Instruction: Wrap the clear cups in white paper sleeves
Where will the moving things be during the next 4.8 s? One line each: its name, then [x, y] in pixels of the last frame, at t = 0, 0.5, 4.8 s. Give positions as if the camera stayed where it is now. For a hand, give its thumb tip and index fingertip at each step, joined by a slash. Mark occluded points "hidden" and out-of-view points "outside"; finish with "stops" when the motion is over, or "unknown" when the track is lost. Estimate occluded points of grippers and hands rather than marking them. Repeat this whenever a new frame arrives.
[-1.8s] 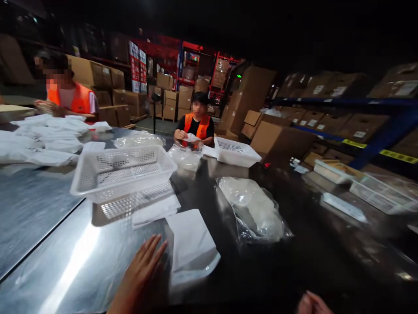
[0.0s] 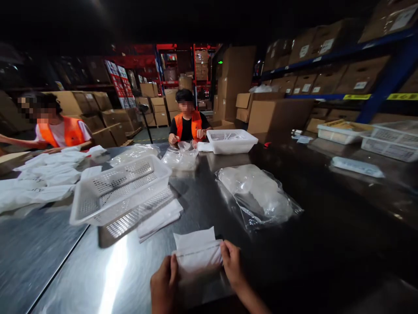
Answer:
left hand: [174, 255]/[175, 270] [177, 254]/[175, 274] [181, 243]/[183, 243]
right hand: [221, 240]/[223, 257] [213, 243]/[223, 257] [217, 228]/[203, 233]

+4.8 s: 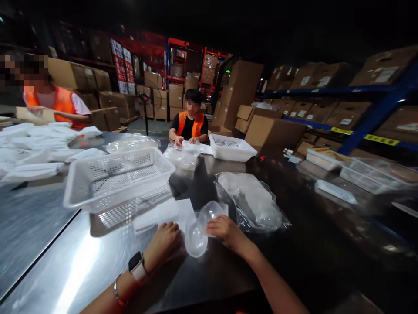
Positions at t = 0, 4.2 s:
white paper sleeve: [179, 222] [177, 234]
clear cup: [196, 240] [189, 267]
clear cup: [211, 215] [221, 191]
left hand: [178, 241]/[180, 241] [170, 257]/[178, 253]
right hand: [217, 231]/[203, 234] [192, 280]/[189, 269]

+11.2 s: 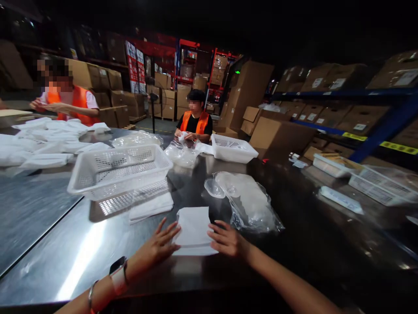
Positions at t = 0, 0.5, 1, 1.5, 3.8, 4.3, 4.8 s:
white paper sleeve: [194, 231] [186, 232] [187, 240] [185, 253] [39, 198] [19, 182] outside
clear cup: hidden hidden hidden hidden hidden [228, 186] [246, 173]
left hand: [170, 248]/[180, 249] [169, 216]/[171, 219] [168, 261]/[174, 264] [158, 279]/[165, 273] [54, 196]/[85, 189] [155, 204]/[154, 208] [151, 200]/[151, 207]
right hand: [215, 246]/[209, 251] [208, 213]/[200, 215] [213, 256]/[202, 251] [206, 265]/[201, 274] [166, 257]/[164, 272] [231, 186]/[231, 189] [240, 184]/[235, 182]

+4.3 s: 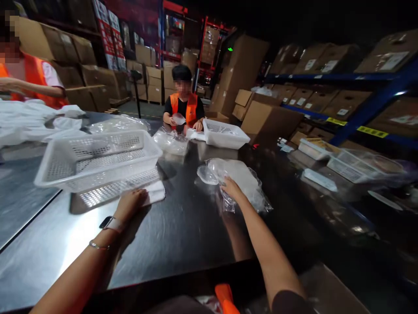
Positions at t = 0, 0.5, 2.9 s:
white paper sleeve: [150, 191] [146, 193] [123, 190]
clear cup: [222, 172] [240, 158] [107, 179]
left hand: [146, 193]/[146, 198] [142, 189]/[142, 196] [99, 179]/[92, 171]
right hand: [224, 172]/[225, 174] [234, 169]/[229, 168] [141, 182]/[137, 182]

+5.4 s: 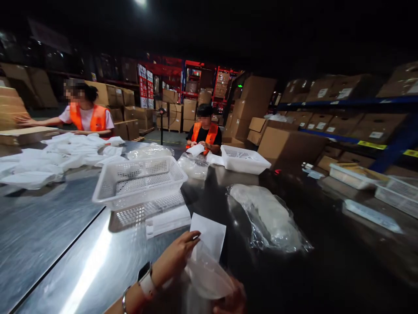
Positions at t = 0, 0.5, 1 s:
white paper sleeve: [207, 239] [214, 240] [209, 251]
left hand: [188, 248]/[204, 243] [212, 272]/[222, 277] [189, 274]/[190, 263]

